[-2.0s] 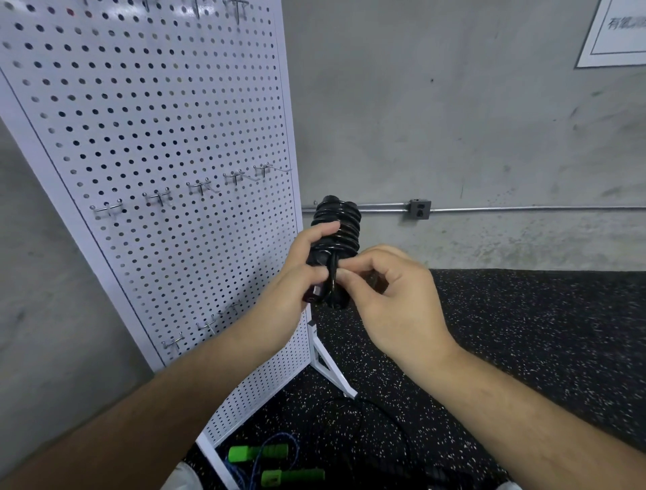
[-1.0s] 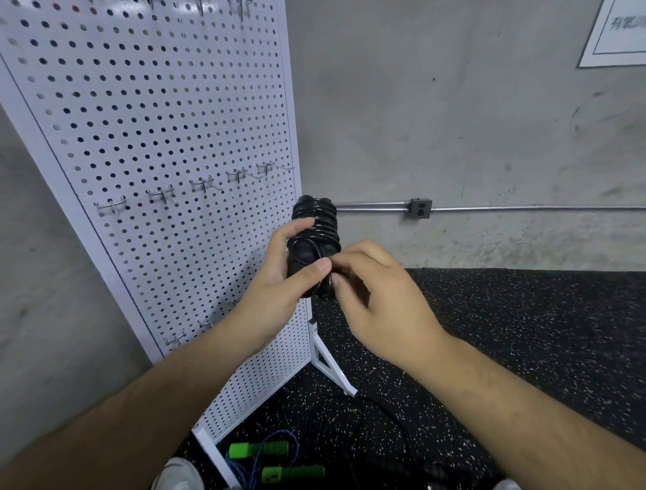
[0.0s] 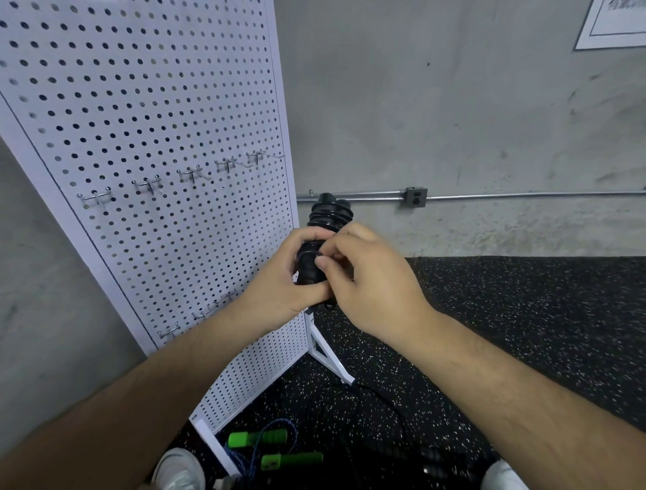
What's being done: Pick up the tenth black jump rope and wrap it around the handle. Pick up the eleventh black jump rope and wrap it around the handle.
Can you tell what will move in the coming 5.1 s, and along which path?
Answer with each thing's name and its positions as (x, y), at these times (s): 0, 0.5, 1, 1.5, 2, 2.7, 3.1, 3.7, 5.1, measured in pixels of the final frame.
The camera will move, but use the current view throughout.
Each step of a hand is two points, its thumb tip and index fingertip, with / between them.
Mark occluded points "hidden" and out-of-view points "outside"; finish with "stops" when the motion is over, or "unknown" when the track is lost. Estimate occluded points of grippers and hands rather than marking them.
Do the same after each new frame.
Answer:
black jump rope: (323, 237) (322, 293) (313, 287) (313, 299) (319, 393) outside hidden hidden hidden
black jump rope with foam handles: (396, 412) (396, 412) (396, 412) (396, 412) (396, 412) (396, 412) (396, 412) (384, 411) (370, 379)
left hand: (337, 289)/(335, 240) (348, 319)/(350, 278) (330, 309)/(326, 263) (309, 303)/(320, 283) (315, 420)/(309, 387) outside (359, 484)/(358, 460) (380, 462)/(379, 439) (382, 303)/(392, 323)
right hand: (323, 256)/(323, 258) (328, 260)/(331, 265) (323, 264)/(319, 266) (327, 280)/(318, 274) (315, 424)/(323, 371) outside outside/(359, 468) (391, 458)/(390, 442) (398, 308)/(383, 299)

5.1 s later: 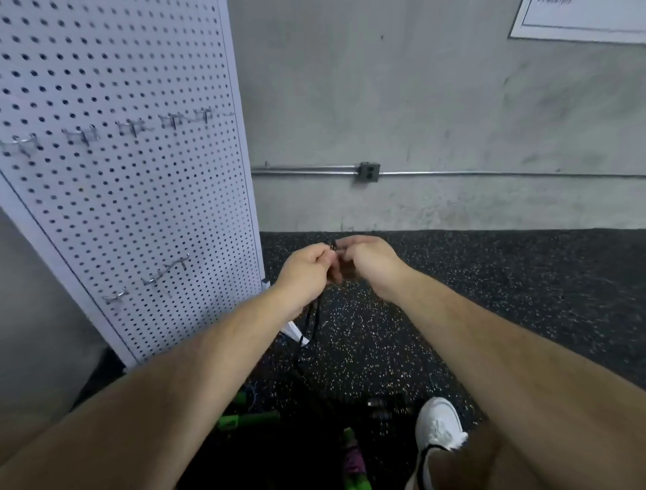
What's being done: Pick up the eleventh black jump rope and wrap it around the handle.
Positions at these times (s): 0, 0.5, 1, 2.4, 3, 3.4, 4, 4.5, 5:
black jump rope with foam handles: (315, 313) (310, 265) (296, 266) (302, 221) (278, 222) (276, 239) (269, 236) (279, 242) (289, 260)
left hand: (330, 255)/(338, 272) (297, 206)/(314, 209) (302, 220)/(307, 224) (288, 216)/(305, 222) (273, 177)/(289, 186) (280, 221)/(291, 233) (266, 189)/(282, 191) (281, 213)/(287, 228) (282, 210)/(289, 225)
right hand: (345, 260)/(331, 252) (307, 212)/(307, 219) (310, 180)/(308, 192) (296, 175)/(301, 189) (280, 237)/(281, 241) (278, 191)/(277, 196) (278, 230)/(283, 233) (287, 203)/(288, 197) (289, 226)/(295, 236)

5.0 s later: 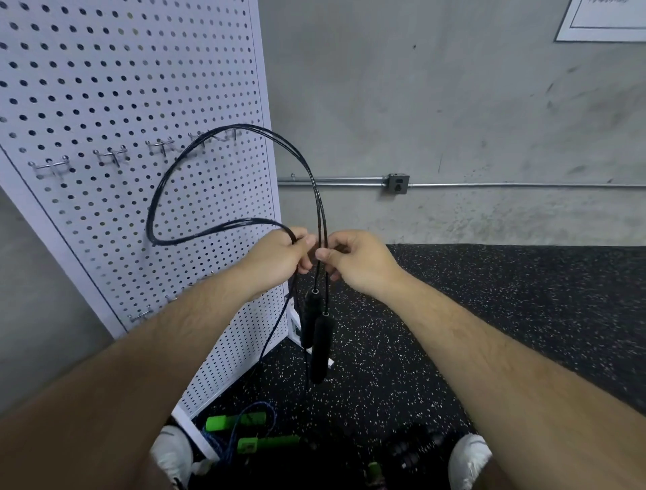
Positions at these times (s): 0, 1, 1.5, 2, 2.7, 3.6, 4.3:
black jump rope with foam handles: (318, 288) (326, 298) (323, 293) (317, 271) (328, 294) (311, 254) (305, 225)
left hand: (313, 235)/(320, 252) (332, 266)/(333, 278) (332, 263)/(332, 273) (303, 223)/(307, 237) (298, 291)/(325, 229) (289, 271)/(292, 238) (307, 244)/(301, 189)
right hand: (319, 252)/(325, 262) (329, 226)/(330, 234) (324, 211)/(324, 214) (301, 283)/(305, 263) (294, 288)/(313, 288) (327, 275)/(327, 238) (304, 263)/(325, 224)

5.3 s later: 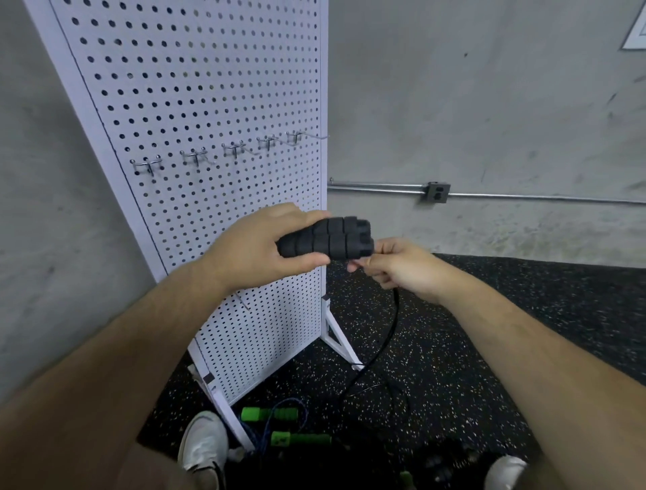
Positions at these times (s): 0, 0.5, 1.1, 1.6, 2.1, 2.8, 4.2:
black jump rope with foam handles: (323, 239) (339, 251) (343, 257) (363, 289) (339, 232) (362, 289) (372, 291)
left hand: (322, 258)/(329, 212) (336, 274)/(339, 219) (342, 274)/(340, 229) (365, 308)/(368, 259) (342, 250)/(330, 205) (362, 309)/(363, 262) (369, 318)/(375, 264)
right hand: (355, 257)/(351, 271) (361, 253)/(373, 262) (368, 264)/(380, 259) (391, 238)/(390, 242) (345, 275)/(350, 298) (390, 242)/(398, 242) (389, 250)/(392, 250)

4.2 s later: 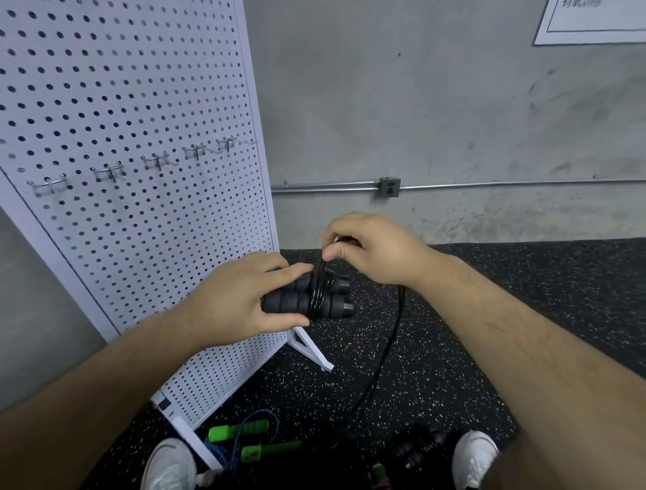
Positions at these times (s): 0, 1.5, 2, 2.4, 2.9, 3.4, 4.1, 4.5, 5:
black jump rope with foam handles: (308, 294) (320, 292) (282, 250) (277, 259) (329, 304) (297, 241) (296, 280) (343, 294) (288, 253)
left hand: (304, 321)/(311, 266) (306, 324)/(318, 269) (274, 277)/(276, 229) (274, 288)/(279, 249) (316, 328)/(328, 282) (281, 274)/(280, 225) (279, 301)/(289, 270) (318, 324)/(328, 272) (271, 276)/(270, 242)
right hand: (321, 251)/(326, 250) (330, 242)/(339, 248) (282, 294)/(281, 319) (283, 284)/(297, 306) (341, 235)/(342, 242) (282, 292)/(289, 322) (322, 242)/(327, 250) (344, 237)/(346, 247) (273, 314)/(292, 336)

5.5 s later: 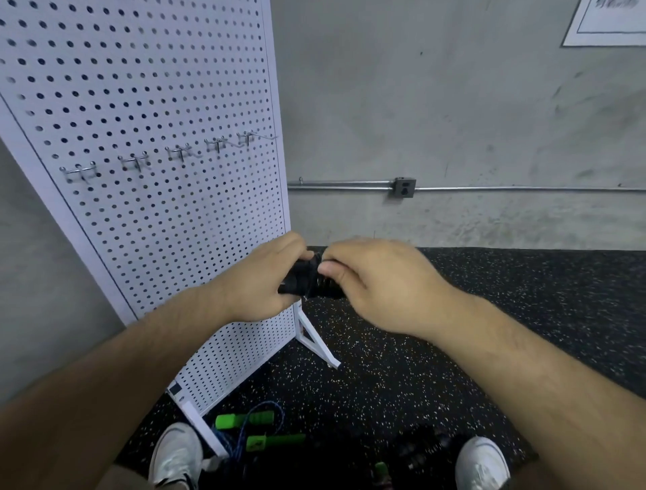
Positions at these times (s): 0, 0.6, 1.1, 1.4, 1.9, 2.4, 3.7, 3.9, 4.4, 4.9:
black jump rope with foam handles: (311, 279) (367, 260) (312, 207) (301, 201) (312, 221) (309, 220) (306, 216) (301, 209) (303, 217) (307, 221)
left hand: (303, 293)/(308, 265) (350, 303)/(345, 251) (314, 232)/(298, 194) (295, 216)/(303, 174) (294, 224)/(316, 208) (302, 237)/(313, 213) (307, 241)/(312, 204) (301, 248)/(308, 197) (303, 256)/(310, 206) (308, 245)/(317, 202)
right hand: (320, 262)/(332, 275) (372, 250)/(371, 260) (316, 262)/(314, 239) (302, 269)/(309, 219) (335, 224)/(329, 217) (319, 246)/(317, 198) (326, 256)/(323, 242) (325, 246)/(327, 246) (323, 251)/(329, 247) (330, 245)/(325, 243)

